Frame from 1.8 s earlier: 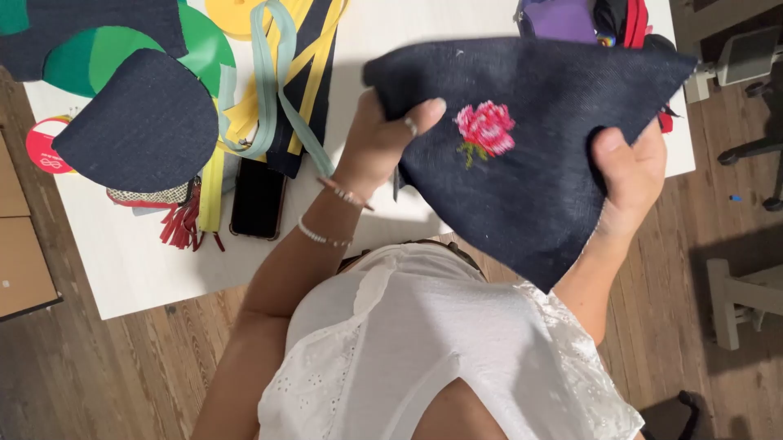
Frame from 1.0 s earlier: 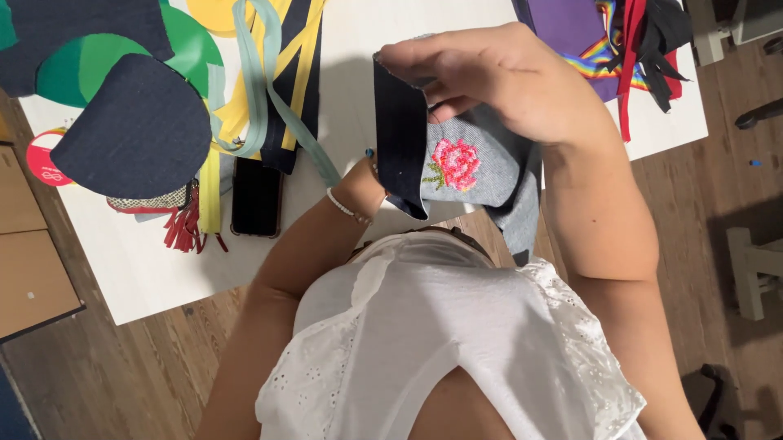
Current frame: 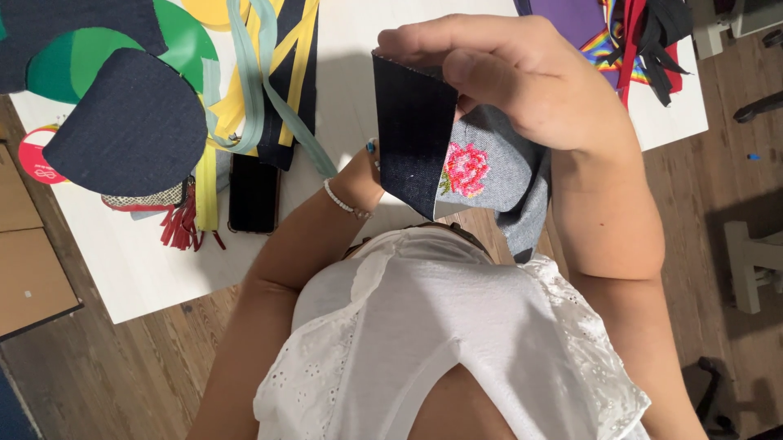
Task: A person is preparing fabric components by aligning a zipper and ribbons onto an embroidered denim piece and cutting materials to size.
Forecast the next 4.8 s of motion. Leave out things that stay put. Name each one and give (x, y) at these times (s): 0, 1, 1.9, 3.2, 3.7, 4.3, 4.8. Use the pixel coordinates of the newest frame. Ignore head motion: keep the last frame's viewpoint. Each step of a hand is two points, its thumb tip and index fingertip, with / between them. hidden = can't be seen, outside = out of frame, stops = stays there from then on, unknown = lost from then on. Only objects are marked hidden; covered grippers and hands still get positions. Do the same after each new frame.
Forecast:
denim piece with embroidered pink flower: (445, 149) (478, 19) (426, 100) (420, 76) (429, 106) stops
mint green zipper: (254, 71) (254, 71) (254, 71) (115, 110) (35, 137) (148, 121) (297, 169)
left hand: (382, 130)/(392, 119) (372, 12)/outside (380, 135)/(362, 106) (219, 136)/(219, 138) (139, 140)/(112, 85) (334, 235)/(342, 214) (408, 221)/(408, 219)

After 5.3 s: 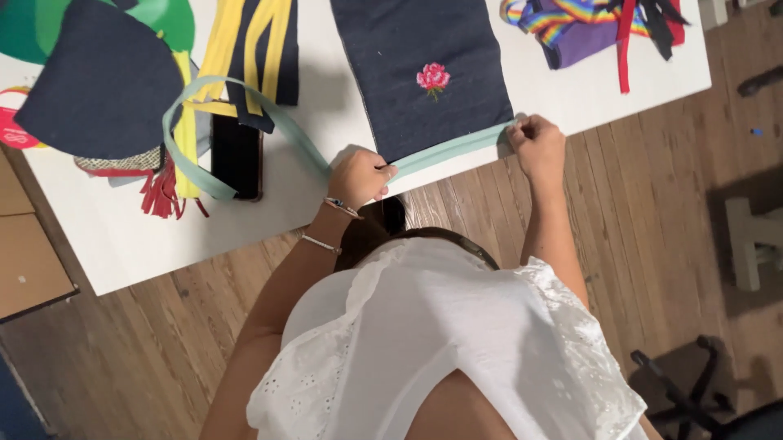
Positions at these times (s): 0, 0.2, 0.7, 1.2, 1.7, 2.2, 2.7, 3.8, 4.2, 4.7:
denim piece with embroidered pink flower: (423, 64) (423, 64) (423, 64) (423, 64) (416, 47) (415, 31) (441, 19) (422, 91) (424, 87) (420, 83)
mint green zipper: (300, 141) (298, 138) (299, 139) (298, 137) (233, 136) (202, 140) stops
left hand: (391, 168)/(389, 176) (390, 168)/(389, 172) (390, 171)/(388, 176) (389, 173)/(388, 182) (203, 96)/(194, 77) (365, 41)/(328, 51) outside (363, 97)/(348, 98) (365, 91)/(349, 71) (412, 74)/(416, 33)
right hand: (513, 129)/(514, 130) (512, 131)/(514, 133) (512, 133)/(514, 135) (512, 132)/(514, 135) (481, 50)/(483, 42) (480, 23)/(490, 30) (513, 17)/outside (474, 110)/(488, 113) (475, 106)/(503, 74) (419, 67)/(434, 27)

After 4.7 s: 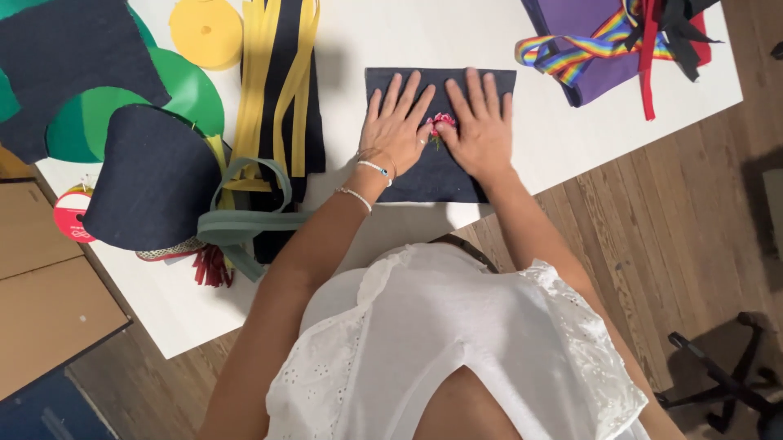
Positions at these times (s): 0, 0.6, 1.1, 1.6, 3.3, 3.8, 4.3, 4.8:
denim piece with embroidered pink flower: (438, 132) (434, 118) (434, 118) (434, 118) (430, 126) (453, 141) (453, 143) (419, 167)
mint green zipper: (242, 221) (239, 217) (257, 250) (306, 207) (346, 116) (372, 222) (365, 225) (386, 98)
left hand: (429, 126)/(430, 86) (342, 194)/(336, 171) (399, 227)/(390, 220) (406, 178)/(401, 172) (344, 118)/(331, 131) (381, 192)/(371, 196) (390, 179)/(405, 141) (366, 102)/(391, 86)
right hand: (436, 124)/(448, 82) (560, 137)/(547, 129) (478, 190)/(473, 193) (498, 166)/(498, 178) (739, 233)/(765, 254) (529, 211)/(514, 183) (442, 198)/(454, 174) (396, 234)/(375, 216)

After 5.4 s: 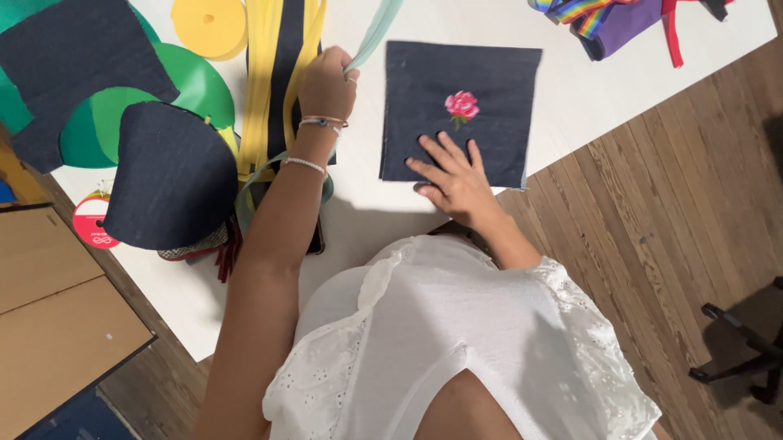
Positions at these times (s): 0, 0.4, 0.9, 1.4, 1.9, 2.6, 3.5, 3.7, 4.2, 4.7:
denim piece with embroidered pink flower: (460, 115) (472, 100) (465, 107) (468, 119) (465, 109) (451, 100) (453, 89) (451, 87) (450, 92) (444, 102)
mint green zipper: (367, 49) (387, 176) (376, 156) (331, 111) stops
scissors with red and black handles: hidden hidden hidden hidden hidden hidden outside outside outside (594, 152)
left hand: (350, 71)/(348, 73) (390, 148)/(384, 128) (368, 152)/(372, 138) (393, 131)/(414, 122) (444, 185)/(450, 175) (271, 170)/(218, 153) (468, 116)/(463, 78) (467, 112)/(463, 74) (450, 90)/(454, 72) (450, 92)/(459, 51)
right hand: (417, 190)/(410, 163) (416, 179)/(411, 150) (415, 192)/(409, 161) (455, 165)/(451, 163) (443, 145)/(444, 100) (446, 137)/(451, 83) outside outside outside (629, 160)/(605, 136)

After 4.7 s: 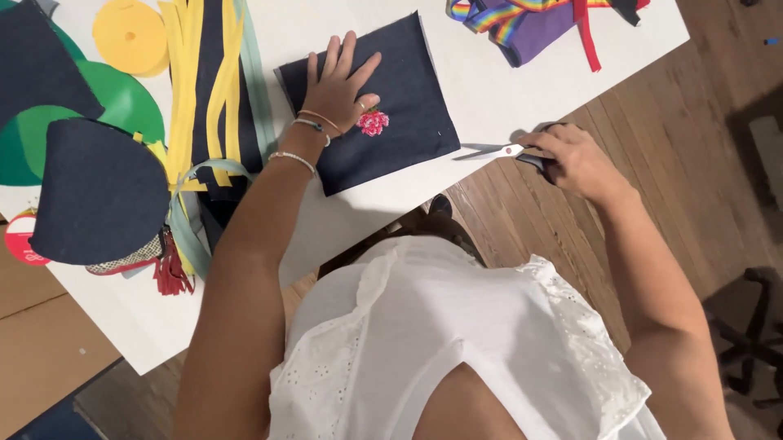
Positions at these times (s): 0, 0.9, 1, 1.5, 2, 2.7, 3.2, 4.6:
denim piece with embroidered pink flower: (369, 105) (365, 108) (362, 106) (360, 108) (358, 108) (358, 109) (356, 106) (353, 97)
scissors with red and black handles: (511, 152) (470, 157) (463, 157) (468, 157) (449, 160) (412, 169) (392, 173) (493, 79)
left hand: (373, 96)/(378, 55) (370, 99)/(381, 60) (371, 100)/(381, 61) (372, 99)/(380, 61) (369, 98)/(377, 61) (375, 101)/(378, 60) (374, 101)/(377, 59) (157, 87)/(170, 71)
right hand: (545, 158)/(518, 135) (501, 162)/(477, 147) (497, 161)/(468, 146) (499, 161)/(472, 147) (485, 162)/(451, 150) (441, 176)/(412, 159) (425, 178)/(390, 161) (505, 110)/(506, 87)

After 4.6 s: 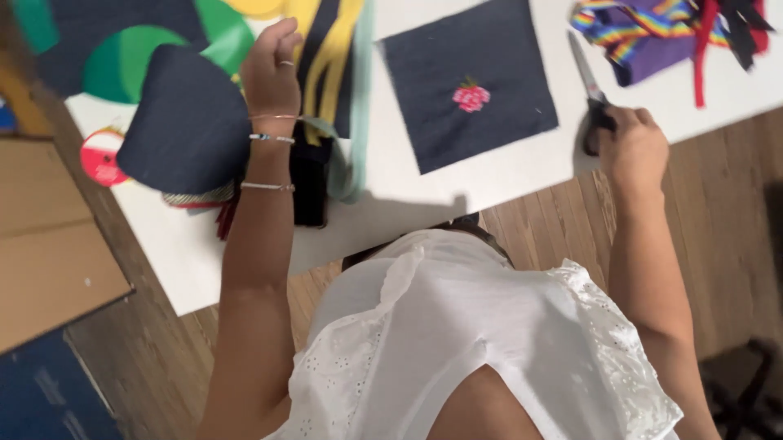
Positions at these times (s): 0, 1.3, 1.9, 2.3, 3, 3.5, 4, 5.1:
mint green zipper: (357, 128) (336, 166) (425, 148) (436, 167) (421, 172) stops
scissors with red and black handles: (595, 98) (598, 94) (598, 94) (598, 94) (598, 94) (598, 94) (598, 94) (535, 220)
left hand: (287, 37)/(298, 24) (255, 177)/(262, 159) (418, 149)/(416, 155) (430, 174)/(430, 178) (411, 179)/(406, 179) (411, 174)/(411, 177) (407, 172)/(409, 176) (411, 171)/(409, 171)
right hand: (604, 130)/(610, 108) (413, 181)/(407, 173) (463, 150)/(473, 167) (522, 129)/(529, 136) (549, 123)/(556, 136) (551, 127)/(553, 126) (561, 128)/(561, 126) (531, 254)/(545, 220)

